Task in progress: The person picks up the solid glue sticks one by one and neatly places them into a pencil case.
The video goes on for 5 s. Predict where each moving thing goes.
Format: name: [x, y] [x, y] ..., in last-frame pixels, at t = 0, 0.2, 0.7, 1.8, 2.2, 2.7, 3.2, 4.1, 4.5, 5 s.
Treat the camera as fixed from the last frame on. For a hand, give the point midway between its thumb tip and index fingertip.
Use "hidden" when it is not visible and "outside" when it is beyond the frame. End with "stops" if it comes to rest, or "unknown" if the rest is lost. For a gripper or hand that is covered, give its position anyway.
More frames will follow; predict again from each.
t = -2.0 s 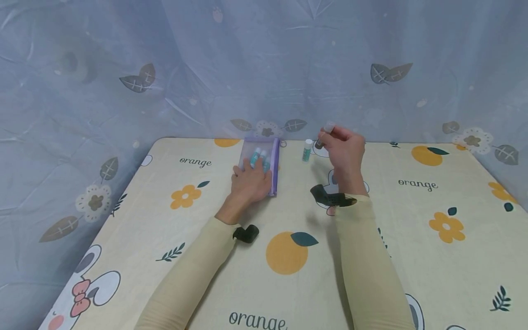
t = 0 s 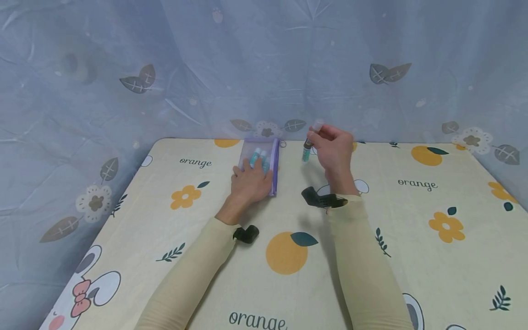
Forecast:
dark glue stick with translucent cap: [313, 135] [311, 135] [305, 135] [293, 138] [292, 138] [290, 138] [288, 139] [286, 152] [285, 156] [281, 164]
right hand: [310, 129] [308, 130] [301, 130] [290, 133] [287, 134] [285, 133] [284, 134] [283, 145] [282, 150] [282, 155]

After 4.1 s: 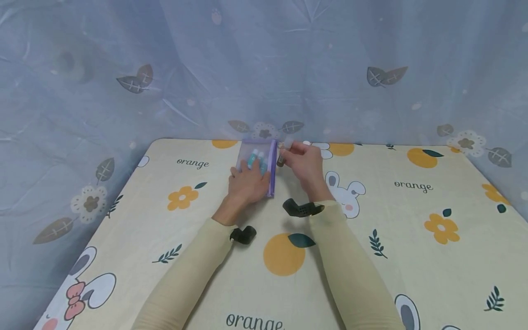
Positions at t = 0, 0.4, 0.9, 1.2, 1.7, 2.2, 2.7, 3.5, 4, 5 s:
dark glue stick with translucent cap: [284, 153] [283, 158] [279, 166] [278, 167] [278, 168] [275, 172] hidden hidden hidden hidden
right hand: [281, 147] [280, 151] [279, 156] [279, 157] [279, 157] [270, 165] [270, 164] [269, 167] [270, 168] [274, 153]

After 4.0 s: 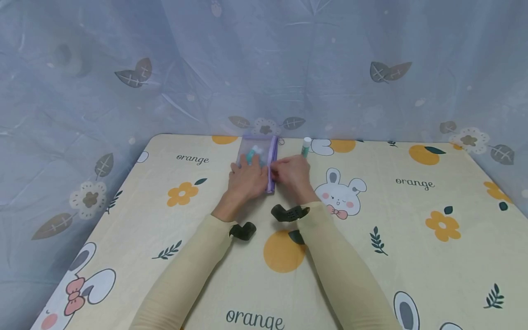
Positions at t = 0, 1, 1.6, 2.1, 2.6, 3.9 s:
right hand: [271, 165] [274, 149] [275, 139] [277, 133] [280, 130] [304, 120]

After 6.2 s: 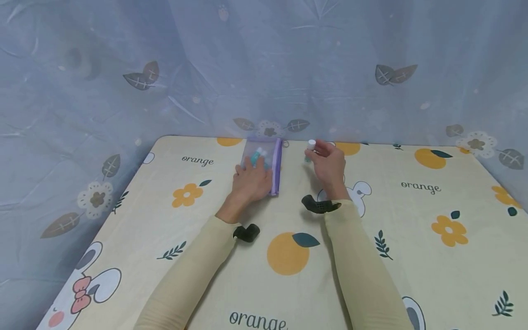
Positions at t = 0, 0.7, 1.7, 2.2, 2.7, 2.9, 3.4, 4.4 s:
green glue stick with white cap: [310, 151] [310, 151] [310, 151] [310, 149] [310, 144] [311, 142] [311, 140] [300, 143]
right hand: [310, 145] [309, 145] [309, 147] [310, 144] [311, 138] [311, 135] [311, 134] [300, 139]

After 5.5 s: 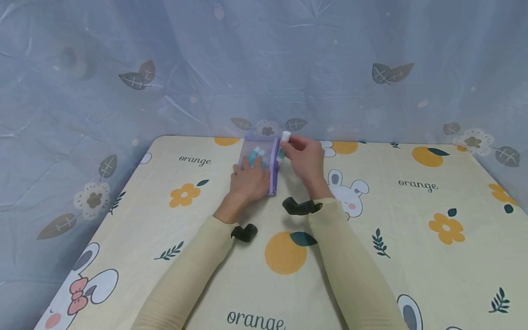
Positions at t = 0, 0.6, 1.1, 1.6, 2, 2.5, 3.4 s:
green glue stick with white cap: [283, 146] [282, 151] [280, 157] [279, 160] [279, 161] [276, 164] hidden
right hand: [283, 139] [282, 143] [281, 150] [281, 153] [281, 156] [276, 162] [274, 168]

